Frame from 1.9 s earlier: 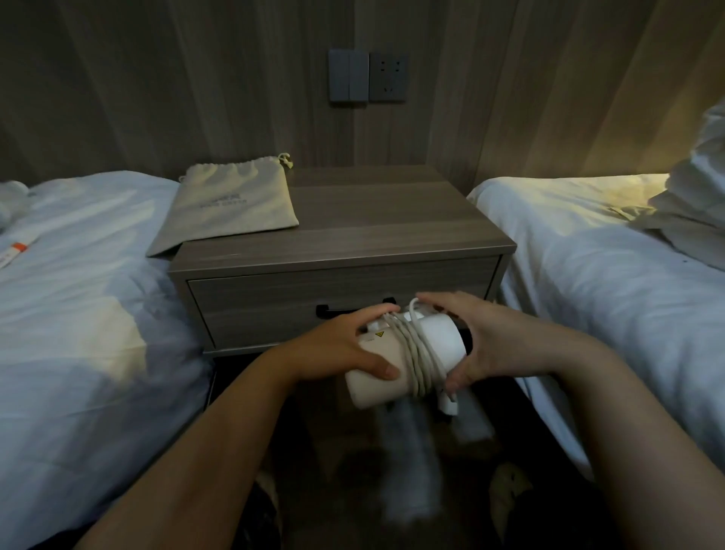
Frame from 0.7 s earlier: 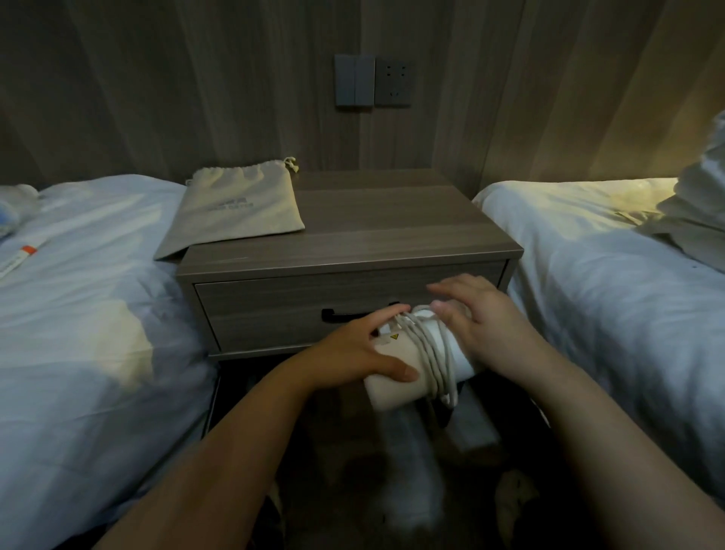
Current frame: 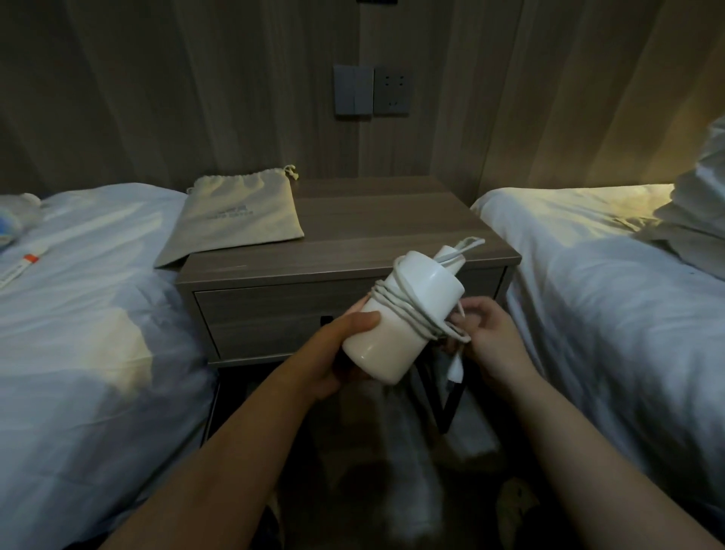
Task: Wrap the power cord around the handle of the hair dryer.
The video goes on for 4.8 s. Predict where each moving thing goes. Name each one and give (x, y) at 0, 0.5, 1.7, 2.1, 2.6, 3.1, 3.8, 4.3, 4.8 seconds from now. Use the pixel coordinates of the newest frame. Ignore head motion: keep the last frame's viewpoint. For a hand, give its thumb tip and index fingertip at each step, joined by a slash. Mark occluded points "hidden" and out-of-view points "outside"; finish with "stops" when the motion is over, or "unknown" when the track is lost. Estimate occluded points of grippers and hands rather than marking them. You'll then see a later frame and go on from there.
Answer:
white hair dryer with cord: (404, 314) (389, 290) (397, 307) (420, 325) (419, 320) (420, 328) (421, 337) (425, 336) (408, 300)
left hand: (387, 338)/(396, 304) (373, 295)/(388, 296) (403, 333)/(371, 268) (426, 367)/(399, 275) (418, 360)/(394, 274) (424, 373)/(404, 271) (428, 392)/(417, 283) (424, 385)/(415, 287) (409, 346)/(380, 260)
right hand: (452, 318)/(451, 313) (449, 311)/(443, 313) (482, 312)/(459, 296) (448, 282)/(429, 290) (454, 284)/(427, 291) (431, 315)/(428, 291) (417, 328)/(422, 310) (426, 304)/(423, 304) (446, 317)/(433, 283)

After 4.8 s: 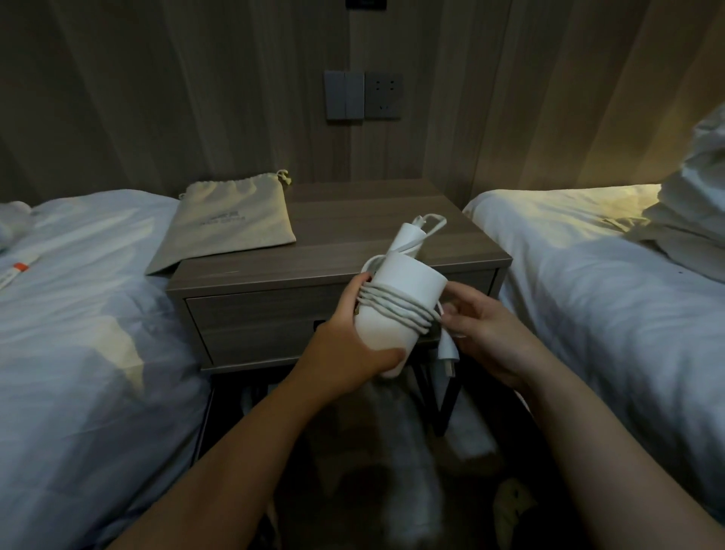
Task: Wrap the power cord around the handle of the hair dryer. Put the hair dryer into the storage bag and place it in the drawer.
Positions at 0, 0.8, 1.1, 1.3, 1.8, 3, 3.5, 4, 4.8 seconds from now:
white hair dryer with cord: (399, 304) (395, 303) (399, 318) (399, 317) (417, 354) (416, 351) (385, 198) (386, 208) (404, 195)
left hand: (400, 350)/(370, 265) (394, 350)/(363, 259) (398, 365)/(377, 273) (393, 364)/(376, 269) (393, 393)/(416, 307) (369, 369)/(409, 307) (333, 276)/(342, 239) (304, 217)/(290, 204) (295, 186)/(295, 177)
right hand: (437, 320)/(423, 287) (438, 357)/(429, 323) (423, 339)/(439, 318) (441, 311)/(455, 301) (432, 322)/(448, 312) (432, 336)/(441, 331) (409, 192)/(404, 219) (401, 195)/(404, 216) (427, 193)/(421, 218)

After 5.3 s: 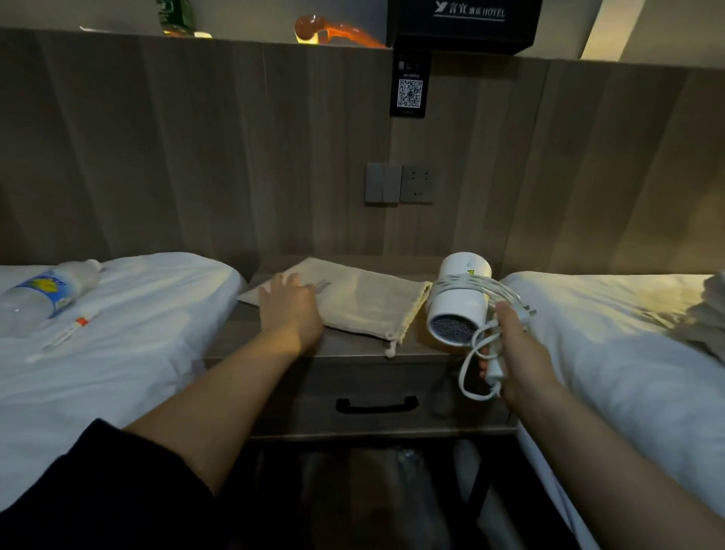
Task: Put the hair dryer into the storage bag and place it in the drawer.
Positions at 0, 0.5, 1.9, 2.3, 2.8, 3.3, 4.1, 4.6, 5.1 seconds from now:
white hair dryer with cord: (468, 302) (476, 320) (444, 355) (428, 359) (426, 369) (422, 375) (460, 354) (446, 345) (435, 327)
beige drawstring bag: (342, 297) (343, 303) (357, 313) (340, 317) (345, 319) (359, 321) (419, 313) (418, 303) (380, 294)
left hand: (315, 307)/(313, 290) (390, 341)/(377, 342) (409, 338)/(407, 345) (416, 311)/(408, 310) (431, 316)/(425, 322) (433, 316)/(439, 324) (425, 366)/(409, 362) (413, 327)/(409, 293) (411, 291)/(419, 288)
right hand: (497, 301)/(486, 325) (505, 326)/(492, 345) (467, 342)/(469, 378) (451, 342)/(453, 373) (435, 361)/(440, 370) (426, 365)/(433, 376) (483, 331)/(467, 369) (466, 330)/(461, 352) (422, 322)/(423, 334)

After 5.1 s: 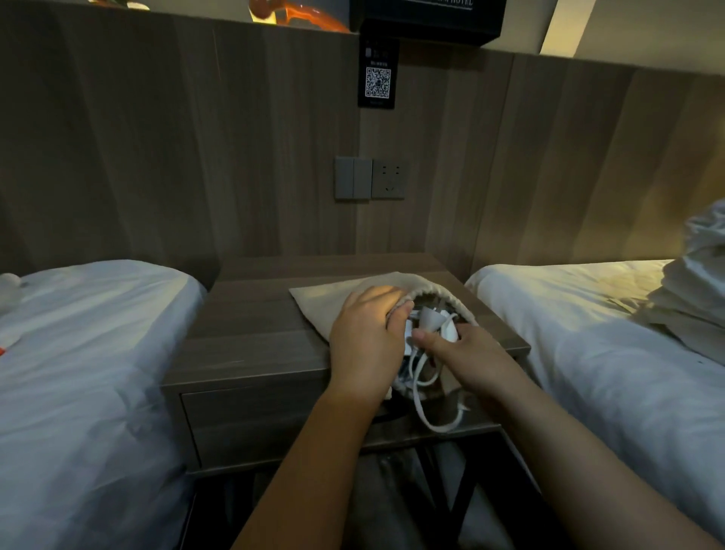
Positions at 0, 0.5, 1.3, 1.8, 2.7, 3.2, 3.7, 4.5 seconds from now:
white hair dryer with cord: (428, 331) (407, 331) (407, 337) (395, 323) (429, 325) hidden hidden hidden
beige drawstring bag: (372, 301) (377, 296) (379, 299) (367, 289) (429, 315) (490, 457) (429, 506) (455, 490)
left hand: (403, 295)/(409, 290) (353, 319)/(351, 319) (348, 322)/(352, 334) (356, 326)/(363, 339) (379, 303)/(393, 309) (431, 347)/(452, 362) (377, 419)/(381, 440) (349, 407)/(365, 421)
right hand: (414, 327)/(415, 339) (419, 299)/(412, 300) (408, 372)/(447, 294) (377, 334)/(411, 278) (493, 283)/(493, 321) (548, 323)/(569, 361) (480, 423)/(498, 456) (540, 390)/(541, 404)

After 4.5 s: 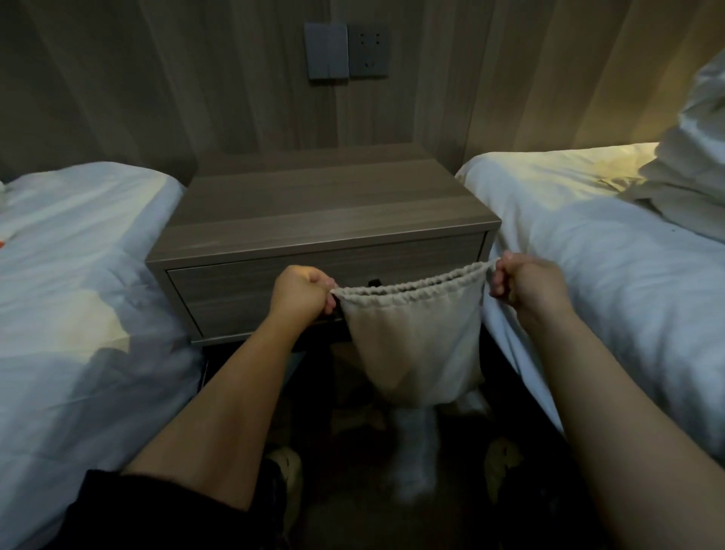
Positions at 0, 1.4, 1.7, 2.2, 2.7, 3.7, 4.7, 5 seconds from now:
beige drawstring bag: (416, 340) (387, 383) (397, 367) (423, 347) (371, 356) (431, 380) (387, 339) (390, 335)
left hand: (323, 280)/(336, 289) (403, 344)/(397, 340) (397, 321)/(391, 319) (365, 276)/(364, 300) (343, 267)/(352, 287) (419, 328)/(413, 310) (369, 250)/(382, 252) (348, 241)/(356, 245)
right hand: (503, 257)/(499, 267) (492, 268)/(497, 267) (419, 320)/(427, 319) (436, 280)/(454, 293) (432, 291)/(451, 311) (449, 260)/(459, 274) (394, 342)/(385, 301) (407, 297)/(403, 304)

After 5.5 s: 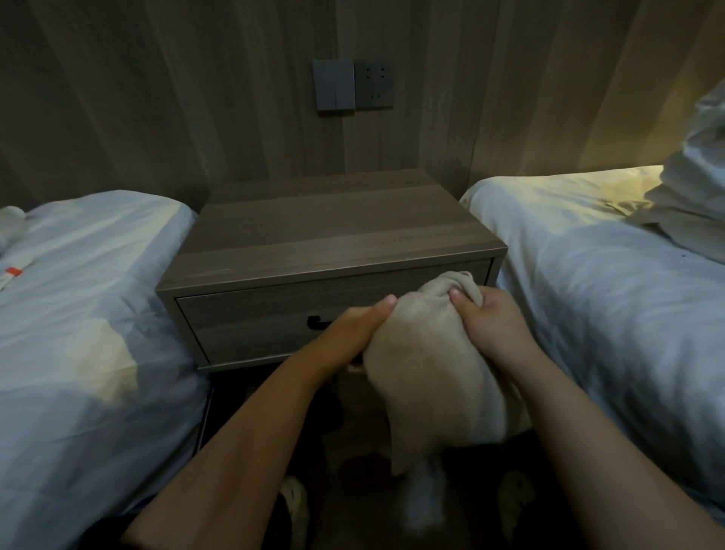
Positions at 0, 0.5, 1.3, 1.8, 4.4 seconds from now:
beige drawstring bag: (436, 372) (431, 359) (409, 370) (442, 350) (417, 329)
left hand: (396, 296)/(413, 314) (391, 289)/(387, 321) (357, 274)/(363, 299) (329, 286)/(333, 292) (365, 291)/(356, 294)
right hand: (452, 283)/(444, 303) (454, 275)/(447, 285) (401, 353)/(398, 299) (440, 317)/(447, 293) (420, 281)/(412, 292)

